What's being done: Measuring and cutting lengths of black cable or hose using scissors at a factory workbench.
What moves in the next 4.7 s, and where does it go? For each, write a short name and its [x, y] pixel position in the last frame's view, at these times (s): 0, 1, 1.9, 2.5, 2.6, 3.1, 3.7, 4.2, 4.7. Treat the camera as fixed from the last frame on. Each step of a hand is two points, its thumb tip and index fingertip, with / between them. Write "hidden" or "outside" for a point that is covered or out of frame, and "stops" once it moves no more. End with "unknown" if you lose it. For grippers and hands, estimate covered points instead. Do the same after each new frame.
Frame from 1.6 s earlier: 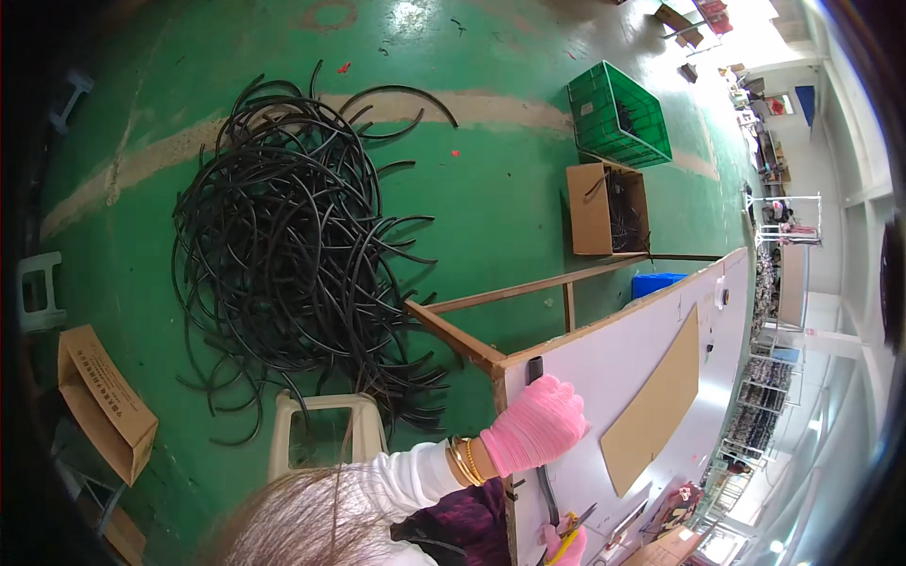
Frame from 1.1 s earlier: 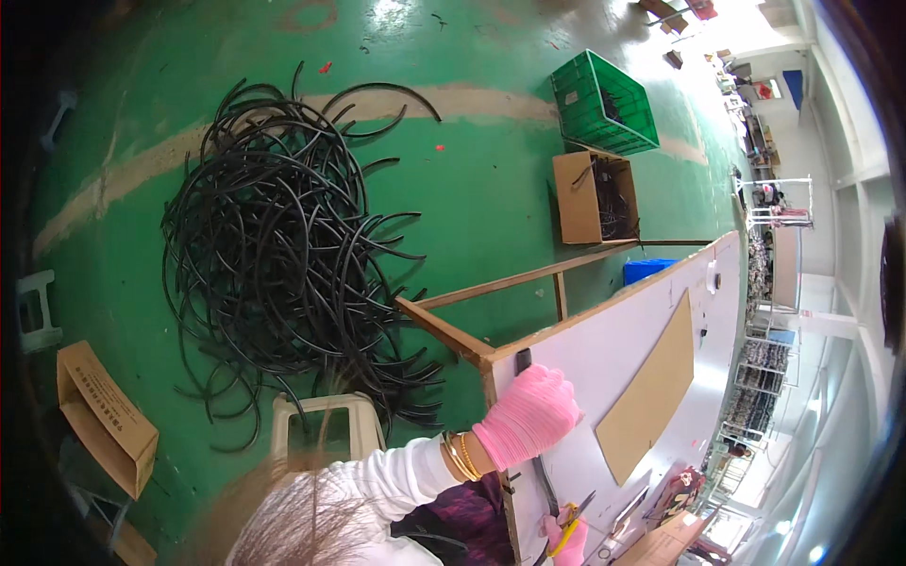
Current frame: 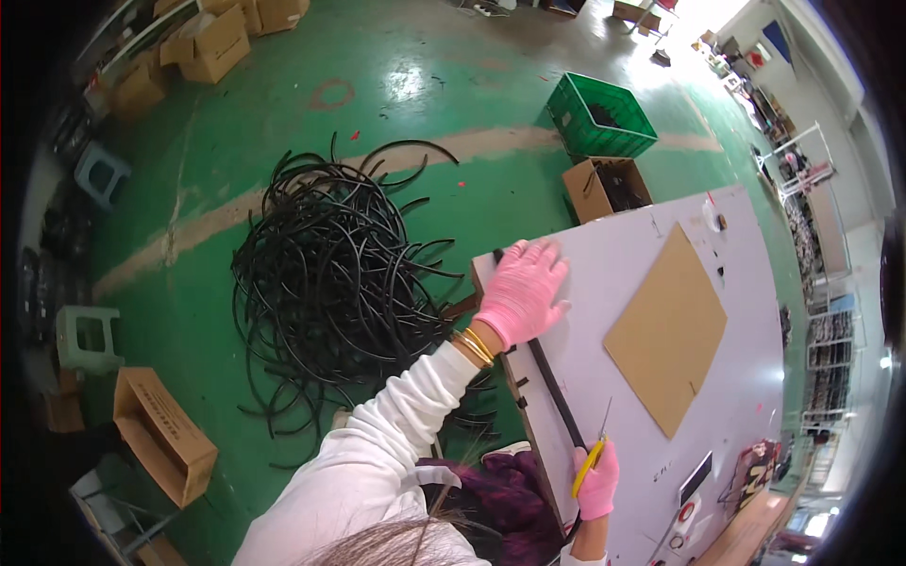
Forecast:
yellow-handled scissors: [593, 453] [612, 468] outside outside outside outside [585, 563] [587, 561] outside
black hose length: [552, 385] [582, 407] [552, 497] [553, 498] [552, 498] [549, 497] [570, 484] [584, 502] [601, 515]
right hand: [578, 449]/[590, 449] [594, 464]/[607, 465] outside outside outside outside outside [589, 565]/outside outside

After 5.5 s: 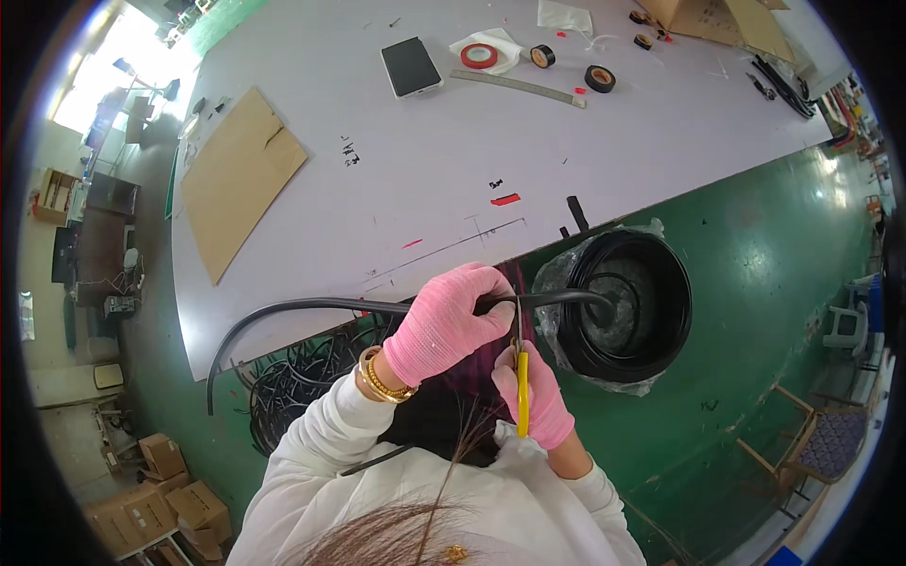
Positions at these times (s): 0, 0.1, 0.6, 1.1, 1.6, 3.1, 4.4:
yellow-handled scissors: [521, 368] [522, 368] [521, 379] [612, 390] [455, 333] [271, 304] [268, 301]
black hose length: [326, 303] [326, 303] [322, 310] [295, 333] [179, 457] hidden hidden
black hose length: hidden hidden [566, 302] [561, 323] [408, 340] [246, 328] [247, 327]
left hand: [502, 311]/[502, 302] [500, 308]/[501, 299] [496, 329]/[544, 309] [492, 343]/[539, 331] [283, 408]/[271, 369] [209, 318]/[218, 332] [214, 317]/[216, 325]
right hand: [515, 348]/[506, 356] [514, 354]/[500, 369] [509, 372]/[497, 379] [573, 364]/[601, 364] [426, 351]/[438, 332] [270, 314]/[274, 309] [269, 312]/[270, 307]

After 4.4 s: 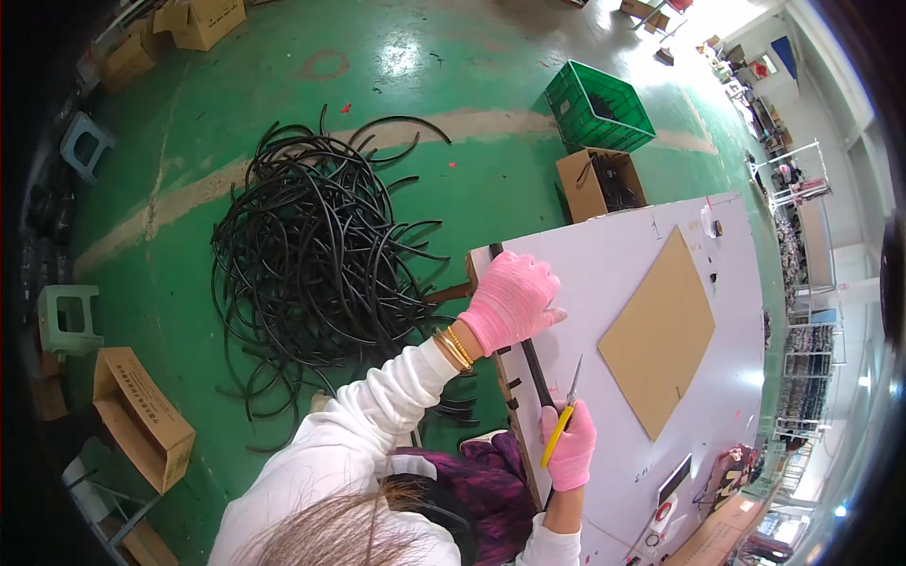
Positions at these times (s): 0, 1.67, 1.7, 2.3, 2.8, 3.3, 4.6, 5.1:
yellow-handled scissors: [563, 419] [589, 435] [589, 436] [572, 425] [535, 436] outside [566, 561] [567, 556]
black hose length: [535, 371] [560, 397] [560, 398] [545, 381] [516, 382] [520, 499] [528, 492] [528, 487]
left hand: [555, 315]/[538, 301] [572, 320]/[573, 282] [572, 320]/[573, 281] [562, 312]/[560, 272] [526, 285]/[538, 248] [506, 235]/[522, 206] [503, 215]/[520, 188] [503, 214]/[519, 190]
right hand: [549, 410]/[554, 415] [568, 422]/[576, 425] [568, 422]/[576, 425] [555, 414]/[562, 419] [526, 437]/[538, 438] outside outside [559, 563]/outside

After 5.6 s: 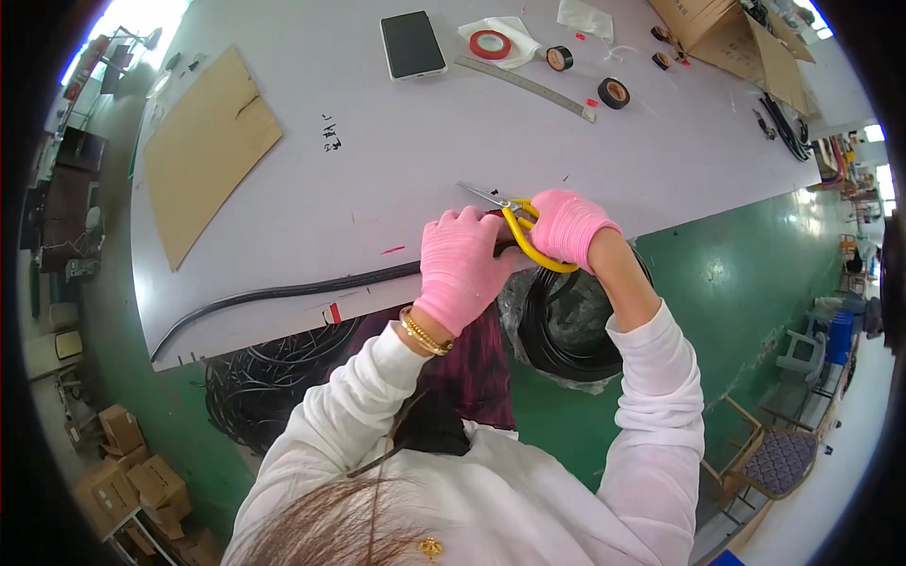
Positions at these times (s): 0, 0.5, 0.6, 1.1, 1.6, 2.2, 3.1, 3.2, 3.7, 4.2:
yellow-handled scissors: [517, 221] [519, 230] [533, 235] [497, 399] [472, 400] [472, 405] [472, 401] [473, 400] [483, 409] [483, 409]
black hose length: [326, 286] [325, 284] [327, 281] [299, 327] [293, 341] [300, 351] [301, 362] [302, 363] [306, 358] [308, 355]
left hand: [510, 251]/[497, 235] [519, 249]/[498, 241] [521, 250]/[507, 242] [467, 338]/[467, 330] [462, 358]/[462, 346] [465, 359]/[462, 350] [466, 357]/[468, 340] [467, 357]/[473, 336] [472, 361]/[475, 351] [473, 360]/[474, 352]
right hand: [526, 234]/[543, 226] [529, 241]/[535, 224] [535, 244]/[540, 227] [469, 401]/[477, 396] [453, 392]/[453, 401] [442, 403]/[457, 404] [437, 398]/[457, 394] [438, 397]/[460, 392] [459, 406]/[461, 409] [466, 401]/[456, 404]

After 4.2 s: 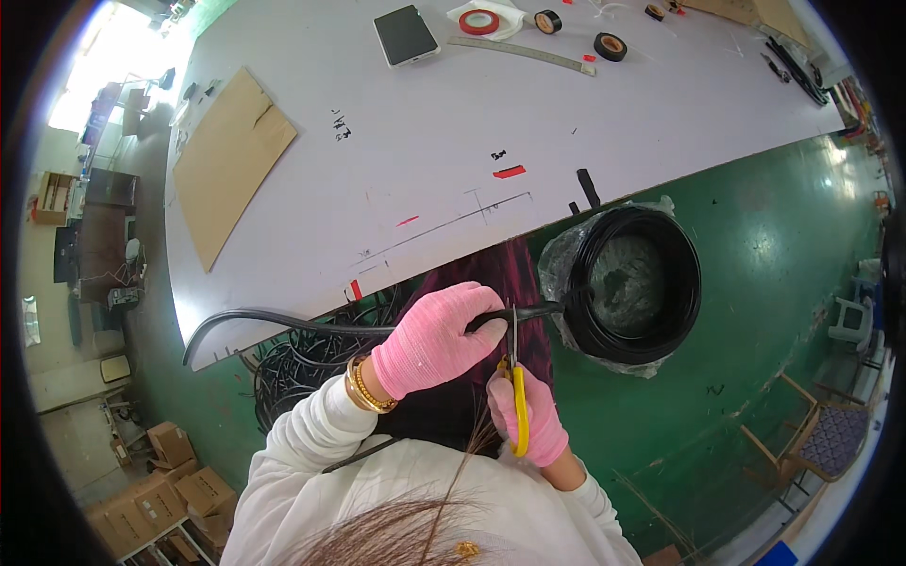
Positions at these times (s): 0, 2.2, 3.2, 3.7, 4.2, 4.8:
yellow-handled scissors: [517, 385] [549, 164] [439, 176] stops
long black hose: hidden [260, 345] [124, 164] hidden [244, 528] [124, 404]
left hand: [495, 325]/[496, 316] [95, 353]/[115, 370] unknown
right hand: [499, 378]/[489, 382] [535, 177]/[551, 161] [231, 538]/[219, 533] unknown

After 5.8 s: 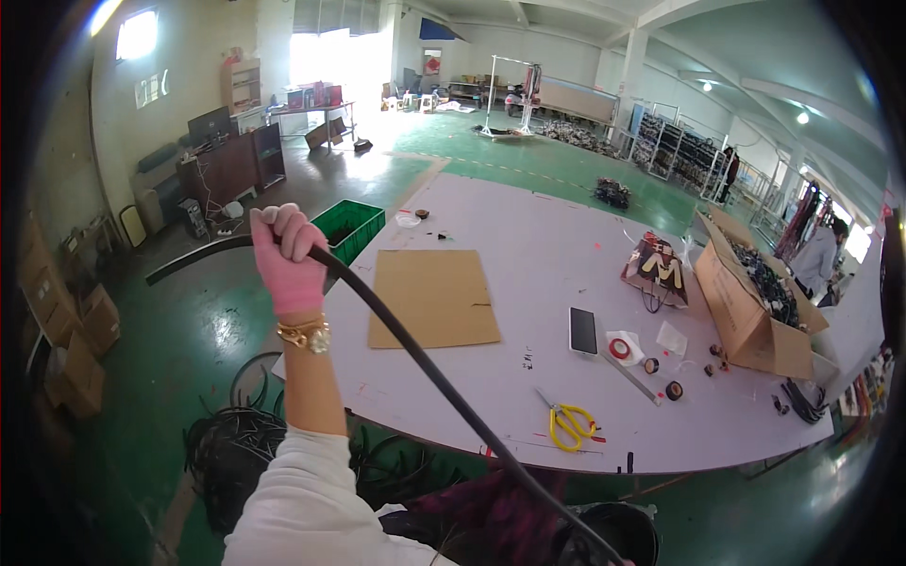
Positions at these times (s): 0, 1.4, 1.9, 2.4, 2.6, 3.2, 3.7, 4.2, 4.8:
long black hose: [403, 340] [469, 483] [506, 458] [543, 428] [495, 476] [388, 412] [403, 404] [384, 396] [384, 394]
left hand: [260, 206]/[275, 233] [289, 228]/[293, 206] unknown
right hand: [611, 559]/[611, 557] outside unknown

